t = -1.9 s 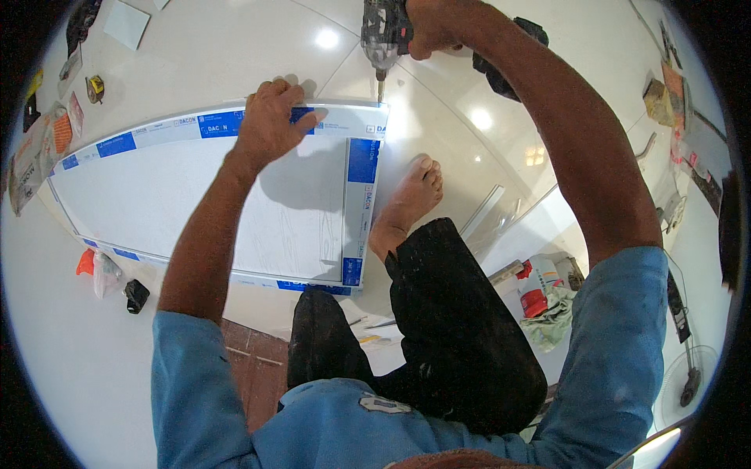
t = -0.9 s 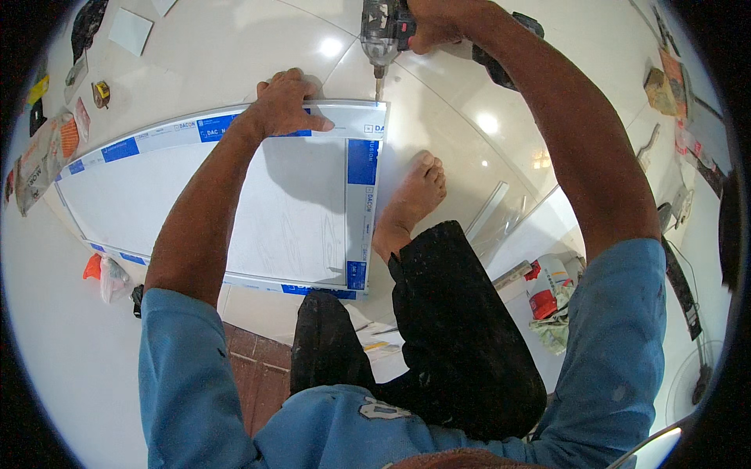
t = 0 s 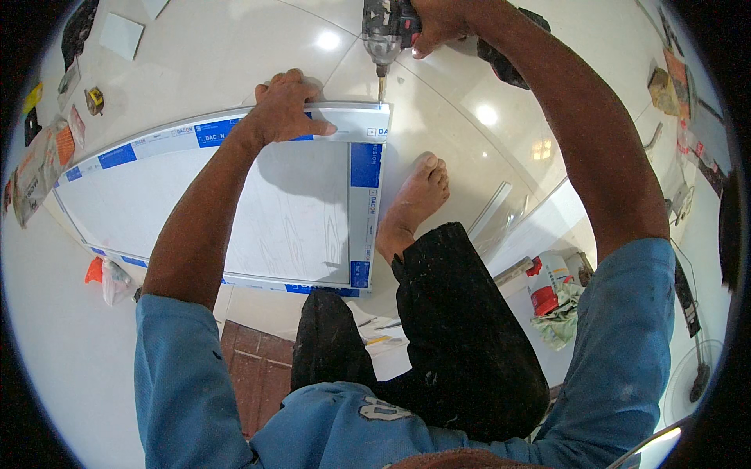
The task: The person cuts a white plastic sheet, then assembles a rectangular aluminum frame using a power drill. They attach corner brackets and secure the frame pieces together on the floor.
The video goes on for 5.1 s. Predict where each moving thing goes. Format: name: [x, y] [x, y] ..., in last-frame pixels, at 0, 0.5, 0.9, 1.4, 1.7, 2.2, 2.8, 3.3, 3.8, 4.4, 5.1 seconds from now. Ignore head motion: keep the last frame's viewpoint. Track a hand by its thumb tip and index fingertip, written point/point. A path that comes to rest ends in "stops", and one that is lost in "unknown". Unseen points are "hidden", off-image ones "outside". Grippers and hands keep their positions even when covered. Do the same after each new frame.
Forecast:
cordless power drill: [415, 21] [414, 19] [418, 24] [410, 23] [415, 39] [410, 40] [406, 34] [403, 26] [433, 23] [502, 89] [518, 122]
left hand: [327, 136]/[310, 106] [327, 136]/[311, 105] [326, 139]/[311, 107] [326, 143]/[312, 109] [326, 145]/[311, 111] [325, 145]/[312, 110] [327, 144]/[312, 113] [328, 144]/[310, 115] [330, 141]/[310, 108] [332, 123]/[312, 97] [334, 99]/[314, 74]
right hand: [429, 48]/[426, 32] [426, 49]/[422, 31] [429, 48]/[429, 26] [418, 40]/[423, 18] [424, 56]/[434, 35] [420, 59]/[429, 39] [416, 52]/[424, 36] [414, 44]/[418, 29] [434, 34]/[442, 16] [456, 25]/[491, 8] [362, 170]/[389, 160]

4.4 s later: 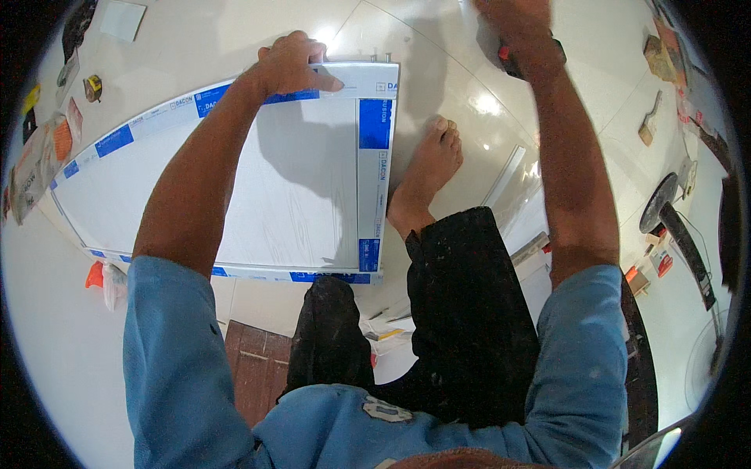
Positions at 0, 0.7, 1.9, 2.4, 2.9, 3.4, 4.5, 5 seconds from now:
cordless power drill: [507, 41] [525, 61] stops
aluminum frame with white panel: [237, 182] [247, 186] [246, 203] [245, 205] [246, 198] [248, 194] [262, 190] [253, 195]
short aluminum rail with blue labels: [373, 188] [374, 195] [373, 215] [373, 212] [378, 213] [439, 187] [485, 229] [485, 229]
narrow white plastic strip: [501, 185] [501, 185] [501, 185] [501, 185] [501, 185] [501, 185] [488, 195] [421, 202]
clear plastic film: [527, 190] [527, 190] [527, 190] [527, 190] [527, 190] [527, 190] [489, 220] [433, 228]
left hand: [336, 90]/[315, 67] [338, 68]/[316, 47] [329, 64]/[311, 34] [330, 62]/[324, 27] [377, 18]/[350, 15] [367, 16]/[341, 8] [357, 4]/[349, 3] [342, 5]/outside
right hand: outside [369, 139]/[396, 131] [359, 162]/[397, 138] [358, 157]/[391, 137] [361, 159]/[394, 140] [436, 106]/[476, 103] [491, 187]/[501, 189] [463, 155]/[460, 155]

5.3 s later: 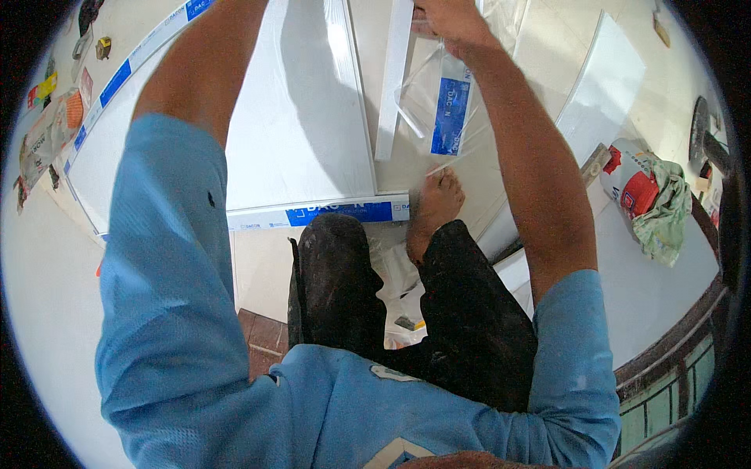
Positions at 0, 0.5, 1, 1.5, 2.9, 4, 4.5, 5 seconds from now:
aluminum frame with white panel: [241, 108] [241, 108] [241, 108] [224, 99] [247, 117] [223, 99] stops
narrow white plastic strip: [394, 70] [375, 90] [386, 71] [376, 71] [366, 106] [359, 67] stops
clear plastic film: [452, 82] [464, 113] [556, 77] stops
left hand: outside outside/[369, 6] [385, 8]/[383, 16] outside outside outside stops
right hand: outside [426, 94]/[429, 68] [393, 78]/[397, 70] [381, 72]/[385, 76] [373, 53]/[372, 60] [365, 72]/[373, 74] stops

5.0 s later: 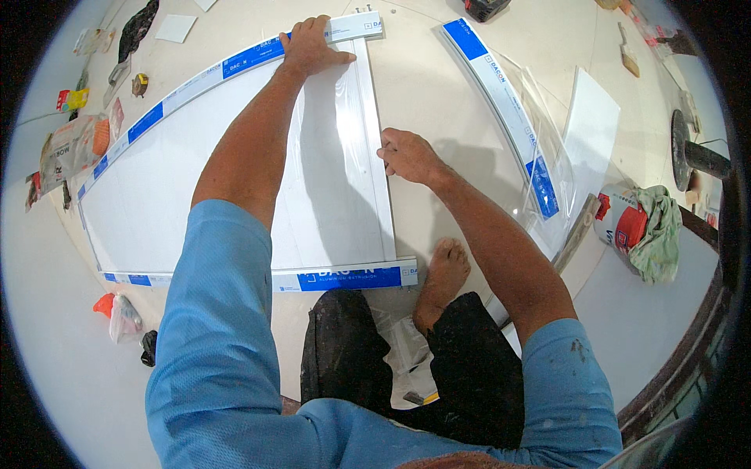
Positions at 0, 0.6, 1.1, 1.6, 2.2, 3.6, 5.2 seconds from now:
aluminum frame with white panel: [246, 164] [247, 163] [246, 160] [254, 168] [274, 184] [246, 159] hidden
short aluminum rail with blue labels: [509, 113] [509, 113] [509, 113] [509, 113] [509, 113] [509, 113] [420, 172]
narrow white plastic strip: [377, 147] [374, 147] [374, 146] [375, 156] [379, 176] [375, 145] [383, 181]
left hand: [349, 60]/[326, 18] [370, 57]/[327, 19] [371, 56]/[324, 20] [375, 55]/[323, 15] [370, 56]/[323, 21] [367, 60]/[329, 21] unknown
right hand: [379, 152]/[388, 155] [382, 152]/[390, 155] [383, 154]/[392, 156] [375, 148]/[386, 147] [367, 155]/[386, 155] [392, 186]/[399, 169] [403, 154]/[436, 138]

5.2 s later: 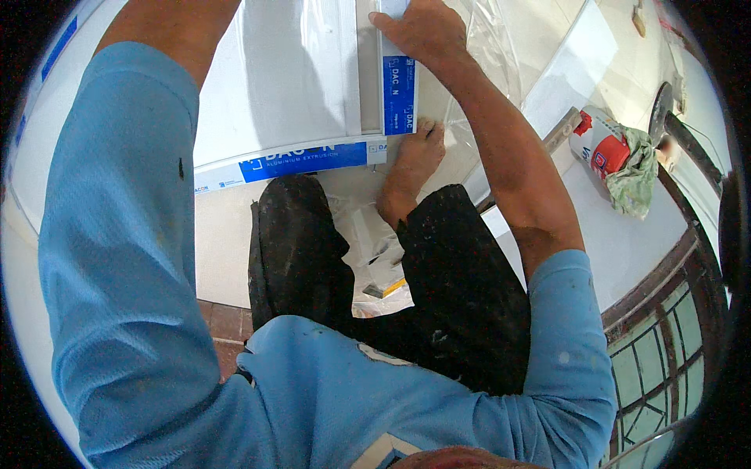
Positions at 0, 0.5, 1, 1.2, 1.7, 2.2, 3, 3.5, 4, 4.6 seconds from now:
aluminum frame with white panel: hidden [211, 70] [170, 49] [170, 51] [204, 72] [204, 72] [171, 49] [169, 49] [169, 51] [179, 43]
short aluminum rail with blue labels: [398, 41] [389, 39] [386, 6] [385, 8] [388, 35] [388, 35] [384, 5] [383, 8] [367, 7] [362, 9]
narrow white plastic strip: [368, 45] [368, 45] [368, 45] [368, 45] [368, 45] [345, 44] [343, 12] [343, 12] [343, 12] hidden
right hand: [378, 20]/[420, 8] [373, 26]/[414, 14] [366, 34]/[410, 21] [368, 36]/[407, 21] [352, 91]/[363, 81] [348, 96]/[354, 110] [363, 55]/[388, 45] [374, 27]/[405, 5] [356, 31]/[386, 4] [359, 2]/outside

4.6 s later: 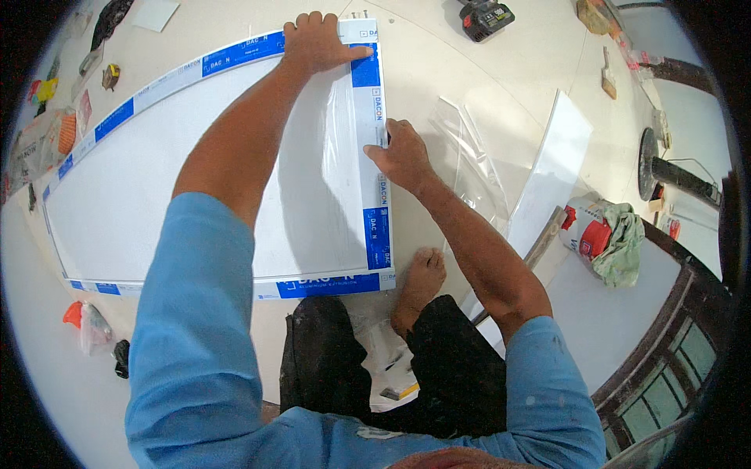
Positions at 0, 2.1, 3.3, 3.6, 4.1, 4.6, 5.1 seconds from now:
cordless power drill: [482, 14] hidden outside outside outside outside outside
aluminum frame with white panel: [230, 170] [249, 194] [219, 133] [223, 122] [221, 117] [217, 120] [219, 123]
short aluminum rail with blue labels: [373, 156] [375, 180] [367, 149] stops
left hand: [367, 55]/[329, 22] [355, 60]/[335, 17] [346, 81]/[339, 40] [345, 82]/[335, 41] [348, 80]/[338, 37] [349, 78]/[343, 25] [347, 78]/[360, 27]
right hand: [370, 152]/[387, 135] [399, 262]/[390, 261] outside outside outside [430, 14]/outside outside

